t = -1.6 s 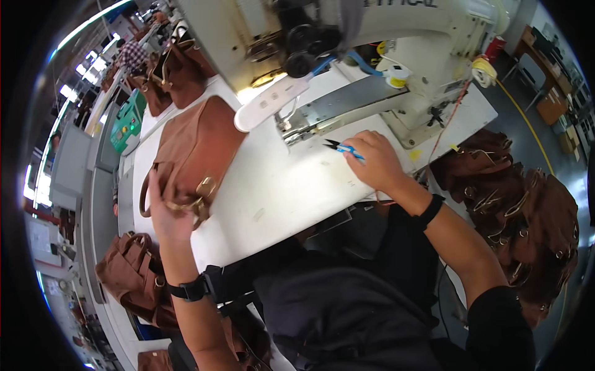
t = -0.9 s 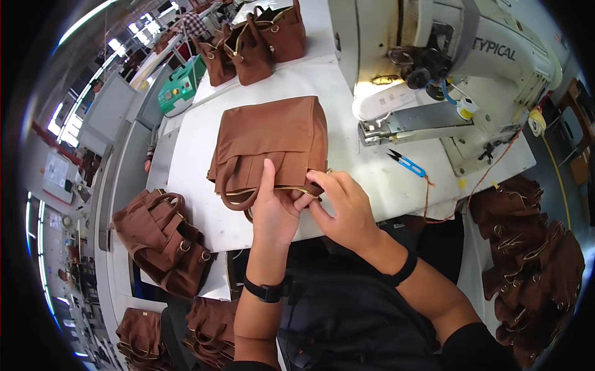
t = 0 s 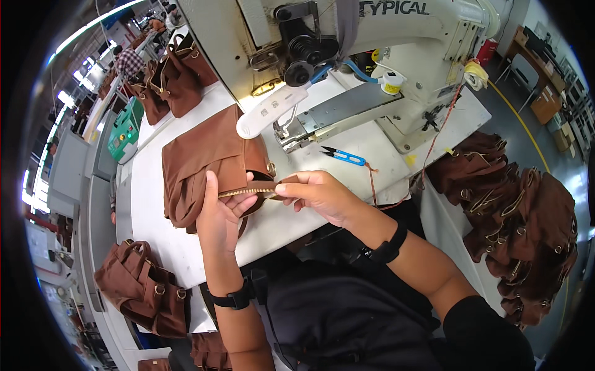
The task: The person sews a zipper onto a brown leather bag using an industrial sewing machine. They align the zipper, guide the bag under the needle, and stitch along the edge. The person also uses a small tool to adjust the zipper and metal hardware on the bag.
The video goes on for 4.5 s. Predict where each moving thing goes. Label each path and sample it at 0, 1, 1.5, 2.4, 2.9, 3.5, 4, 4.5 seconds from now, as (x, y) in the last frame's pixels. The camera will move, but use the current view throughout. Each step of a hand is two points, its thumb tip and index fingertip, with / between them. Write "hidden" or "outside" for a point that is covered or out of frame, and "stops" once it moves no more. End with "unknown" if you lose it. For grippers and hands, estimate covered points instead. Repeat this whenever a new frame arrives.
brown leather bag with zipper: (214, 167) (216, 139) (213, 150) (216, 156) (215, 150) (221, 150) (222, 152) (219, 158)
left hand: (206, 172)/(230, 168) (241, 97)/(264, 88) (234, 120)/(245, 106) (240, 155)/(253, 136) (252, 146)/(258, 130) (254, 134)/(263, 118) (251, 131)/(250, 118) (257, 137)/(255, 124)
right hand: (280, 188)/(275, 190) (314, 128)/(313, 123) (291, 131)/(291, 102) (311, 162)/(301, 139) (305, 135)/(301, 124) (278, 112)/(281, 112) (287, 109)/(292, 101) (291, 117)/(296, 105)

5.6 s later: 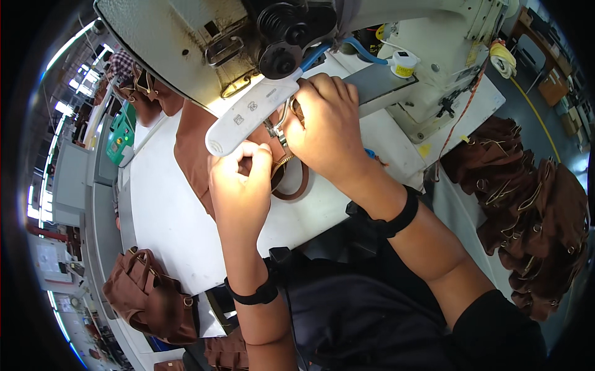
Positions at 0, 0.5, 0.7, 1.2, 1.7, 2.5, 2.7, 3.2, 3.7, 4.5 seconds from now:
brown leather bag with zipper: (203, 153) (204, 137) (207, 160) (207, 160) (202, 154) (203, 150) (201, 152) (201, 152) (202, 153) (228, 159)
left hand: (263, 148)/(263, 160) (263, 169)/(232, 149) (281, 171)/(267, 140) (263, 164)/(271, 142) (260, 164)/(274, 142) (261, 165)/(275, 142) (259, 165)/(273, 143) (260, 163)/(273, 143) (260, 166)/(271, 146) (245, 175)/(248, 152)
right hand: (286, 108)/(295, 96) (290, 108)/(296, 96) (291, 108)/(294, 91) (311, 112)/(312, 85) unknown

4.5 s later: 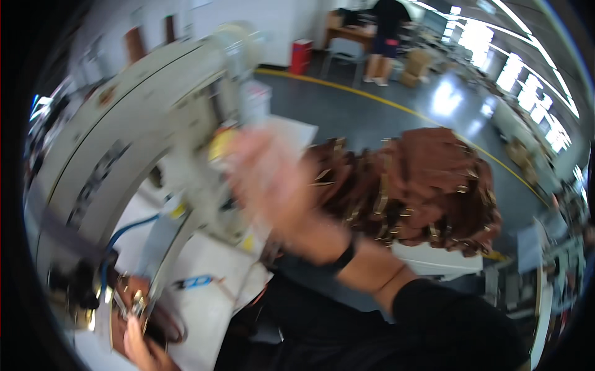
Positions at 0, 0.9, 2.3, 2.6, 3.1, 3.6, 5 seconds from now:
brown leather bag with zipper: (125, 329) (109, 331) (109, 335) (110, 331) (107, 335) stops
left hand: (142, 336)/(133, 319) (149, 329)/(140, 309) (152, 331)/(141, 314) (154, 331)/(144, 315) (150, 332)/(144, 316) (146, 329)/(139, 312) (142, 321)/(138, 310)
right hand: (235, 149)/(233, 145) (140, 290)/(141, 279) (149, 318)/(155, 323) (152, 316)/(160, 322) (150, 309)/(157, 318) (146, 304)/(154, 318) (136, 295)/(143, 298)

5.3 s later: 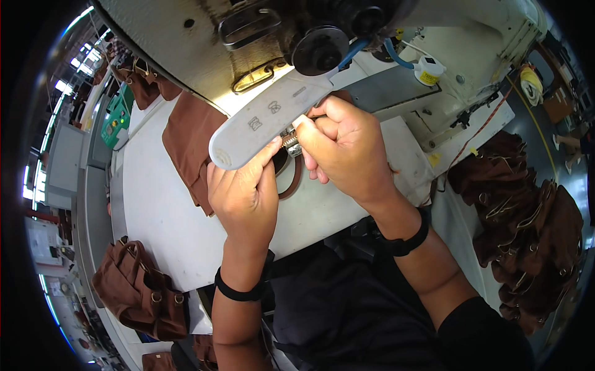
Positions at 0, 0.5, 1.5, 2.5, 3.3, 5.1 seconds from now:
brown leather bag with zipper: (193, 150) (193, 149) (219, 117) (191, 150) (194, 155) (246, 222)
sewing machine handwheel: (539, 22) (539, 22) hidden (527, 17) (538, 29) hidden
left hand: (263, 156)/(274, 141) (263, 155)/(274, 141) (298, 149)/(308, 129) (252, 162)/(268, 144) (259, 158)/(273, 137) (263, 143)/(261, 134)

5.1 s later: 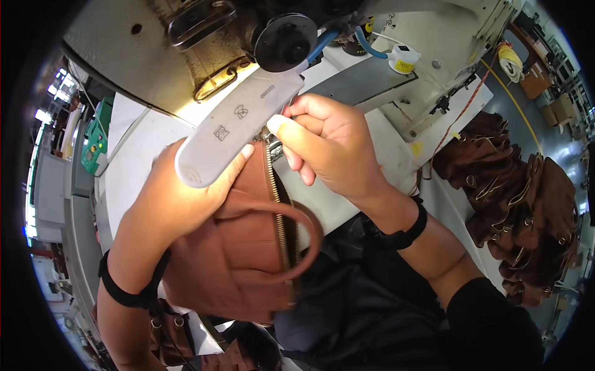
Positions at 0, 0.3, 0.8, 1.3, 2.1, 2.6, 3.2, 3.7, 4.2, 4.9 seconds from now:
brown leather bag with zipper: (232, 237) (273, 250) (277, 254) (273, 254) (262, 250) (233, 211) (273, 247) (267, 264) (267, 253) (270, 244)
left hand: (240, 152)/(238, 143) (247, 152)/(248, 155) (247, 151)/(252, 159) (247, 152)/(251, 152) (238, 136)/(246, 125) (222, 121)/(225, 106) (228, 186)/(215, 159) (330, 278)/(335, 282) (321, 278)/(333, 283) (333, 285)/(340, 255)
right hand: (279, 124)/(275, 132) (280, 126)/(274, 128) (302, 202)/(282, 200) (298, 209)/(283, 199) (295, 204)/(298, 218) (270, 197)/(287, 211) (337, 250)/(345, 262) (334, 254)/(336, 268) (332, 267)/(332, 279) (328, 276)/(334, 285)

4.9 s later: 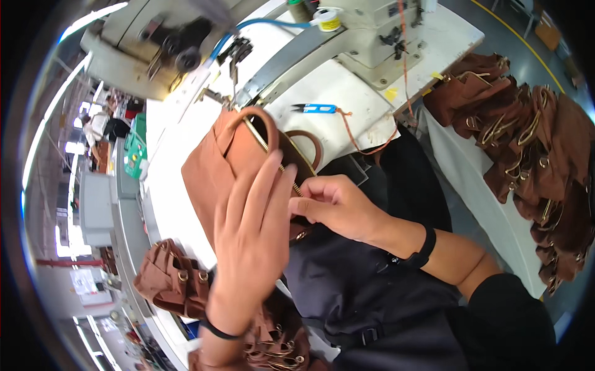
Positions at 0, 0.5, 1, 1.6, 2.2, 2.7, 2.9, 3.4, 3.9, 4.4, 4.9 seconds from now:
brown leather bag with zipper: (232, 172) (242, 183) (238, 169) (231, 161) (234, 158) (231, 151) (230, 147) (220, 143) (207, 143) (202, 143) (199, 144)
left hand: (286, 208)/(283, 177) (233, 214)/(205, 188) (321, 228)/(260, 164) (304, 201)/(243, 141) (295, 196)/(236, 135) (289, 179)/(238, 127) (286, 171)/(239, 124) (274, 156)/(237, 121) (264, 151)/(232, 128) (247, 144)/(237, 130) (241, 137)/(237, 128)
right hand: (288, 204)/(301, 216) (288, 204)/(305, 218) (295, 214)/(310, 226) (279, 186)/(291, 198) (272, 179)/(286, 190) (267, 164)/(279, 177) (264, 156)/(276, 169) (255, 139)/(269, 153) (244, 124)/(255, 141) (246, 124)/(250, 139) (245, 121)/(248, 134)

